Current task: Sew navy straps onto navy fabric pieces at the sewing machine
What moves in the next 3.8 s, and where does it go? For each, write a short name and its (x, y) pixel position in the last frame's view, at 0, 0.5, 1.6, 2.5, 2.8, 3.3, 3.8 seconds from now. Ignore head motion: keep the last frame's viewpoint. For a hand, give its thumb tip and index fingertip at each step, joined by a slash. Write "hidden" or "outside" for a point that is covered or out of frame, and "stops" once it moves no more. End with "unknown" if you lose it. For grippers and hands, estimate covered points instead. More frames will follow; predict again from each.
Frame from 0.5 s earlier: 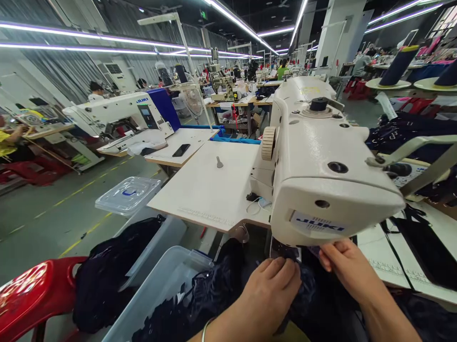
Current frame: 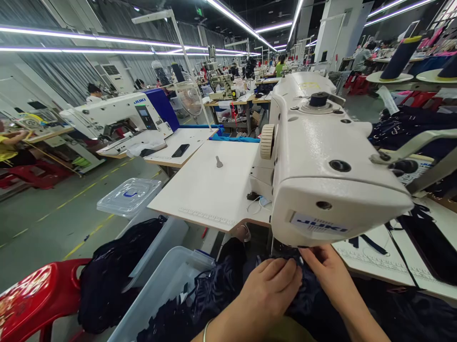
navy patterned fabric piece: (308, 299) (306, 296) (313, 287) (312, 279) (311, 280) (312, 286) (316, 285)
left hand: (294, 286)/(302, 272) (297, 284)/(302, 269) (305, 279)/(302, 256) (306, 275)/(297, 255) (306, 278)/(296, 253) (303, 279)/(301, 257) (309, 277)/(301, 254)
right hand: (300, 245)/(300, 244) (300, 246)/(299, 243) (303, 226)/(301, 217) (302, 234)/(297, 246) (303, 236)/(296, 244) (299, 236)/(291, 239) (299, 233)/(296, 239)

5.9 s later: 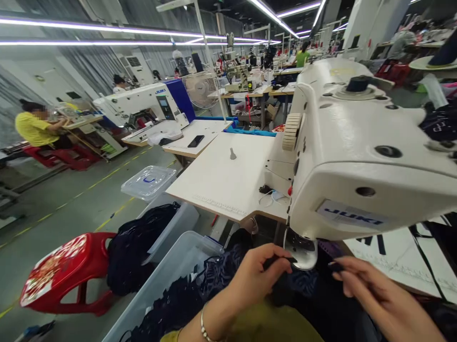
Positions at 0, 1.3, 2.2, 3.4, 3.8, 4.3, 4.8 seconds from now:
navy patterned fabric piece: (308, 287) (332, 312) (328, 314) (311, 288) (317, 285) (321, 282) (322, 281)
short navy strap: (314, 267) (317, 279) (344, 294) (313, 249) (308, 246) hidden hidden
left hand: (288, 261)/(289, 262) (316, 303)/(317, 307) (318, 287)/(317, 289) (294, 269)/(297, 257) (295, 270)/(313, 267) (309, 267)/(308, 249) (308, 267)/(308, 247)
right hand: (337, 275)/(332, 267) (326, 268)/(318, 273) (326, 288)/(329, 294) (311, 254)/(310, 254) (316, 241)/(313, 233) (314, 225)/(305, 225) (314, 224)/(306, 226)

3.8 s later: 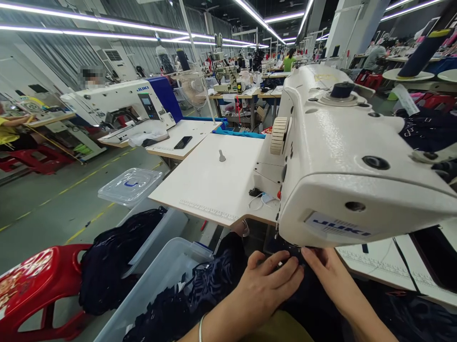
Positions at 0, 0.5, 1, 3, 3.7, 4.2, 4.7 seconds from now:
navy patterned fabric piece: (307, 294) (310, 291) (312, 289) (329, 316) outside outside hidden
navy patterned fabric piece: hidden hidden hidden hidden (305, 299) (299, 300) (294, 294)
left hand: (284, 278)/(302, 273) (298, 273)/(297, 254) (297, 273)/(297, 252) unknown
right hand: (305, 245)/(302, 237) (302, 228)/(294, 229) (302, 228)/(295, 229) (346, 306)/(368, 323) (307, 264)/(310, 281) (302, 284)/(297, 283) (297, 251)/(301, 257)

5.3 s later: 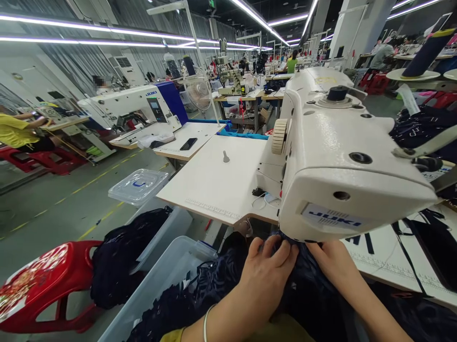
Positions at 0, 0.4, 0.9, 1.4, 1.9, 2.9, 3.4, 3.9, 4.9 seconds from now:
navy patterned fabric piece: (303, 285) (305, 283) (303, 281) (304, 281) (305, 279) (305, 280) (303, 271) (303, 275) (315, 298)
left hand: (286, 261)/(296, 246) (287, 261)/(295, 246) (285, 261)/(294, 245) (287, 259)/(295, 243) (294, 273)/(296, 248) (295, 272)/(300, 250) (287, 264)/(293, 247) (289, 263)/(298, 247) (299, 278)/(291, 286)
right hand: (305, 234)/(310, 244) (306, 233)/(302, 236) (303, 235)/(297, 236) (305, 235)/(298, 236) (306, 239)/(307, 241) (305, 238)/(308, 251) (310, 232)/(303, 229) (306, 252)/(312, 267) (349, 211)/(356, 222)

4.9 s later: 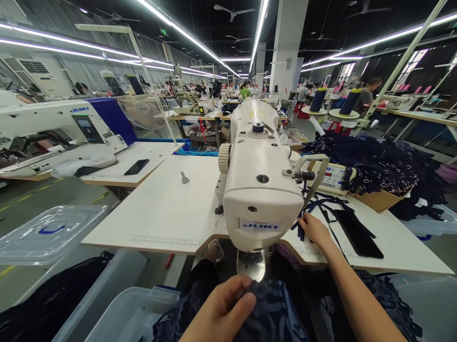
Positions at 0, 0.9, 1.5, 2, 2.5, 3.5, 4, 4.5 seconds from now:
navy patterned fabric piece: (270, 309) (265, 306) (262, 308) (265, 307) (265, 306) (270, 304) (266, 297) (270, 297)
short navy strap: (301, 229) (262, 258) (257, 261) (258, 259) hidden hidden hidden hidden
left hand: (255, 293)/(251, 305) (258, 283)/(261, 275) (261, 286)/(261, 273) (260, 286)/(263, 270) (262, 284)/(259, 266) (266, 281)/(260, 259) (266, 288)/(255, 259) (266, 289)/(260, 263)
right hand: (296, 214)/(302, 222) (265, 252)/(270, 257) (262, 251)/(265, 254) (263, 250)/(261, 250) (261, 244)/(255, 240) (259, 237)/(259, 241) unknown

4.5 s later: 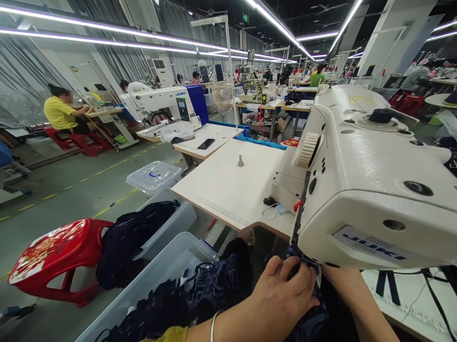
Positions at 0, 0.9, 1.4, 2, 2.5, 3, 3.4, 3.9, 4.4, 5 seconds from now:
navy patterned fabric piece: (320, 312) (321, 308) (320, 306) (320, 328) outside (324, 334) (309, 322) (318, 312) (319, 310) (329, 300)
left hand: (319, 301)/(315, 271) (322, 296)/(315, 268) (320, 291)/(315, 267) (328, 316)/(328, 289) outside/(323, 324) outside/(311, 329) (295, 281)/(292, 276) (312, 293)/(316, 272) (311, 288)/(317, 268) (309, 284)/(314, 267)
right hand: (312, 248)/(304, 242) (309, 246)/(304, 246) (322, 273)/(317, 283) (329, 306)/(316, 297) (361, 307)/(349, 296) (319, 296)/(318, 308) (310, 279)/(312, 281) (323, 264)/(324, 267) (323, 262)/(322, 259) (354, 288)/(355, 291)

